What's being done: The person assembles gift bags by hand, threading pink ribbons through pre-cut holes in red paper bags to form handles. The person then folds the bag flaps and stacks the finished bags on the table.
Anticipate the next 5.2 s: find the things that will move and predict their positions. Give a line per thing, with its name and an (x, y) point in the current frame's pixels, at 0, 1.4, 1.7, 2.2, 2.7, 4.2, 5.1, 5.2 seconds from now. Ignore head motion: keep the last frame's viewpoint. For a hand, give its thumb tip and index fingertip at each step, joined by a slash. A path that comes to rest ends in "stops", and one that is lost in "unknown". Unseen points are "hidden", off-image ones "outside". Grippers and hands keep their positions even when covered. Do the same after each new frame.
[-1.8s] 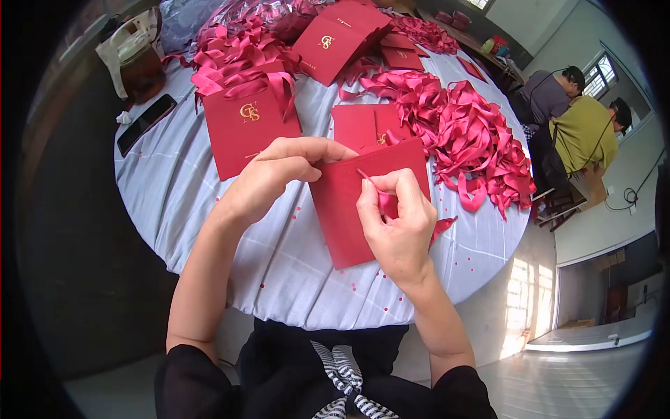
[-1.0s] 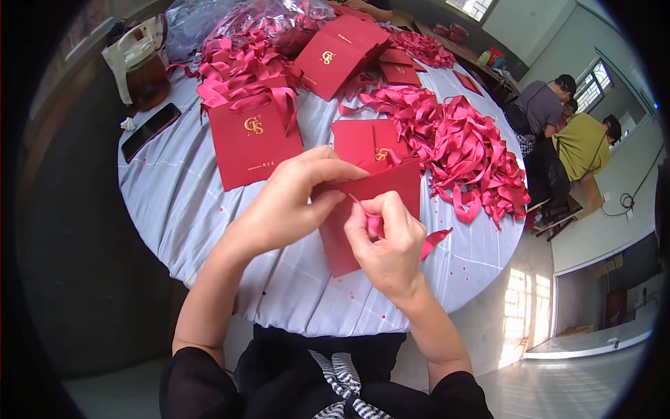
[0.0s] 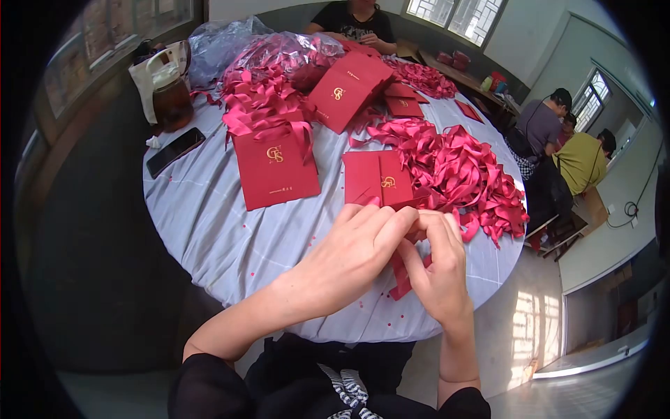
red paper gift bag: (406, 246) (423, 267) (427, 271) (417, 269) (437, 259) (438, 251) (433, 242) (433, 244)
pink satin ribbon: (402, 278) (423, 292) (407, 296) (419, 288) (430, 282) (407, 277) (458, 273) (455, 271)
left hand: (387, 251)/(409, 214) (383, 266)/(416, 243) (396, 256)/(419, 242) (395, 256)/(413, 245) (397, 256)/(412, 252) (399, 252)/(416, 240) (427, 228)/(435, 214) (426, 225)/(433, 214)
right hand: (401, 244)/(410, 226) (408, 251)/(403, 250) (416, 240)/(409, 238) (414, 236)/(406, 232) (424, 206)/(424, 208) (405, 292)/(414, 280) (508, 303)/(506, 297) (517, 296)/(512, 291)

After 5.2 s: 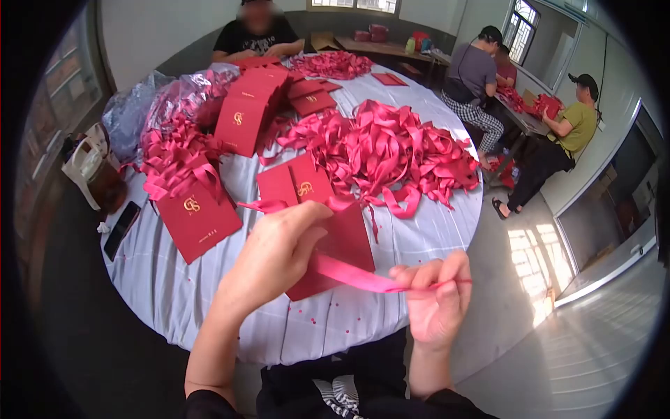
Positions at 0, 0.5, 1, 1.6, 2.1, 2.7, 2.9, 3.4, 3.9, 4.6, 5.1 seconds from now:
red paper gift bag: (335, 249) (318, 253) (315, 260) (324, 249) (337, 251) (342, 266) (347, 271) (359, 262) (355, 261) (352, 271) (359, 271)
pink satin ribbon: (356, 277) (347, 281) (344, 289) (345, 296) (347, 299) (363, 303) (361, 303) (353, 260) (349, 224) (350, 242) (378, 247)
left hand: (319, 233)/(323, 218) (308, 232)/(314, 221) (311, 229)/(319, 220) (330, 254)/(344, 227) (331, 264)/(343, 246) (334, 273)/(331, 253) (338, 274)/(338, 238) (342, 273)/(347, 268) (349, 273)/(345, 257) (349, 262)/(343, 252) (349, 266)/(352, 253)
right hand: (446, 284)/(443, 276) (345, 248)/(338, 251) (334, 245)/(338, 250) (347, 245)/(348, 253) (345, 255)/(353, 249) (346, 259)/(345, 258) (348, 263)/(348, 259) (343, 204)/(343, 204) (380, 167)/(356, 160) (354, 248)/(365, 245) (373, 249)/(370, 218)

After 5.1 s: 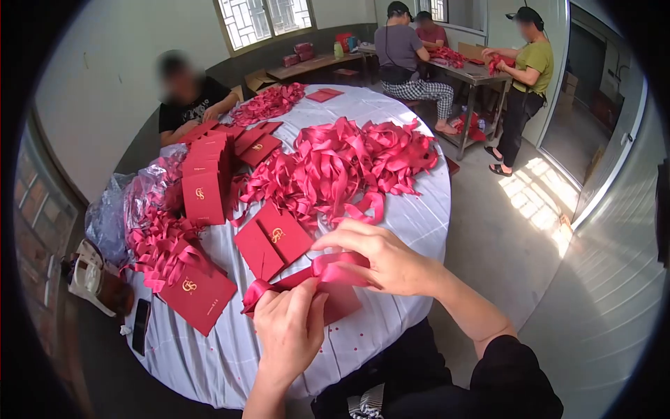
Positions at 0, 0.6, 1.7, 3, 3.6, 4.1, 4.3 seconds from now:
pink satin ribbon: (337, 270) (318, 274) (287, 260) (294, 269) (309, 258) (306, 251) (306, 250)
left hand: (321, 295)/(316, 284) (319, 295)/(319, 280) (322, 300)/(304, 257) (322, 301)/(282, 256) (321, 302)/(285, 259) (322, 303)/(294, 255) (323, 302)/(296, 256)
right hand: (334, 273)/(320, 249) (318, 283)/(304, 276) (311, 295)/(301, 281) (303, 272)/(294, 270) (297, 231)/(291, 228) (298, 226)/(296, 225) (301, 220)/(298, 217)

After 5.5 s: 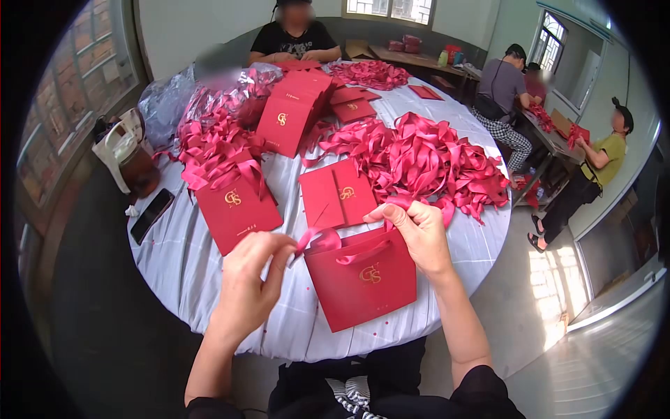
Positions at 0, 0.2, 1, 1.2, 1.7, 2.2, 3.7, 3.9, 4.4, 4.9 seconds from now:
red paper gift bag: (362, 279) (361, 282) (362, 292) (353, 287) (352, 289) (351, 294) (350, 296) (351, 293) (352, 295) (352, 299)
pink satin ribbon: (364, 252) (355, 254) (356, 256) (350, 255) (351, 258) (347, 258) (330, 256) (369, 240) (369, 234) (368, 242)
left hand: (289, 252)/(289, 246) (306, 264)/(298, 264) (313, 239)/(317, 229) (283, 212)/(276, 208) (322, 236)/(332, 244) (316, 212)/(316, 209) (375, 321)/(389, 282) stops
right hand: (386, 205)/(373, 212) (370, 214)/(362, 219) (371, 227)/(364, 230) (371, 229)/(369, 228) (371, 234)/(367, 232) (365, 236)/(373, 236) (327, 229)/(334, 223) (381, 216)/(391, 225) (368, 234)/(376, 232) (364, 241)/(380, 242)

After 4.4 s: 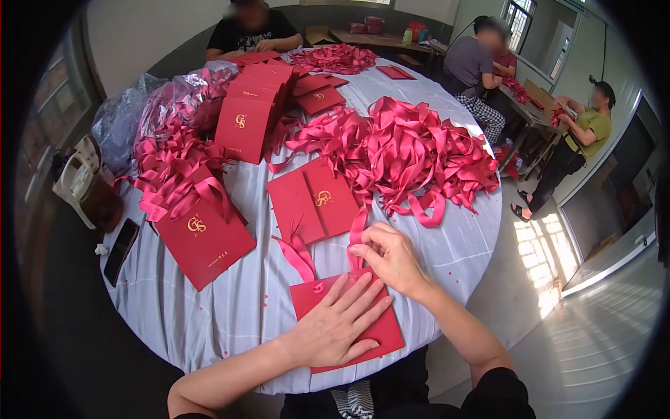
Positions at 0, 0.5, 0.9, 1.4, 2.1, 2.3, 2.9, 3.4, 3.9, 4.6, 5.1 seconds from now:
red paper gift bag: (348, 319) (345, 332) (346, 334) (344, 305) (342, 317) (346, 317) (344, 318) (277, 330) (182, 255) (191, 248) (212, 261)
pink satin ribbon: (356, 246) (355, 255) (355, 254) (347, 258) (345, 271) (346, 271) (342, 270) (294, 264) (185, 220) (189, 213) (190, 223)
left hand: (377, 341)/(389, 296) (377, 344)/(389, 299) (377, 342)/(387, 299) (312, 262)/(298, 271) (317, 263)/(329, 261) (315, 264)/(329, 261) (318, 264)/(320, 260) (237, 238)/(255, 238) (140, 224)/(154, 222) (152, 209)/(155, 210) (227, 238)/(222, 215)
right hand: (355, 247)/(364, 244) (351, 255)/(368, 251) (348, 262)/(369, 257) (372, 241)/(383, 236) (367, 246)/(381, 243) (368, 235)/(374, 234) (354, 248)/(351, 250) (315, 240)/(308, 235) (192, 180)/(192, 201) (207, 174)/(223, 175) (340, 203)/(355, 198)

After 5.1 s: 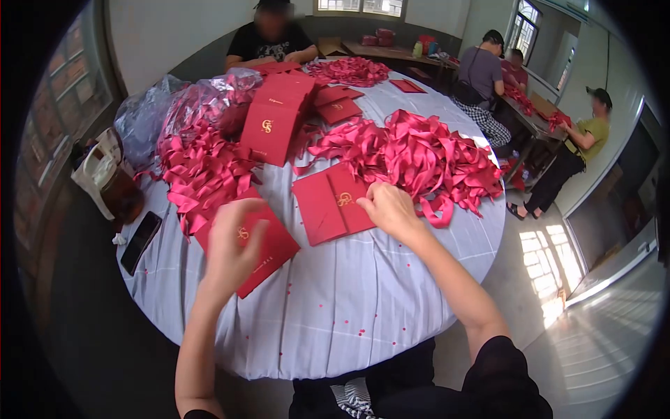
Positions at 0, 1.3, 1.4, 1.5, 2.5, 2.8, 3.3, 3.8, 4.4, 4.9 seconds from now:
red paper gift bag: (335, 203) (372, 252) (371, 253) (369, 256) (346, 233) (343, 233) (346, 235) (366, 237) (366, 241) (377, 226)
pink satin ribbon: hidden hidden hidden hidden hidden (414, 208) (434, 231) (390, 249) (372, 250) (381, 253)
left hand: (262, 226)/(259, 206) (338, 240)/(358, 225) (338, 244)/(357, 230) (342, 253)/(354, 241) (310, 248)/(312, 239) (308, 242)/(308, 237) (314, 242)/(314, 234) (320, 231)/(329, 230) (333, 246)/(332, 232) (346, 258)/(353, 237)
right hand: (360, 203)/(373, 200) (408, 234)/(389, 224) (407, 240)/(392, 229) (404, 251)/(401, 236) (454, 204)/(450, 196) (423, 206)/(431, 206) (436, 252)/(433, 247) (371, 244)/(370, 250) (350, 245)/(358, 246) (357, 246)/(367, 252)

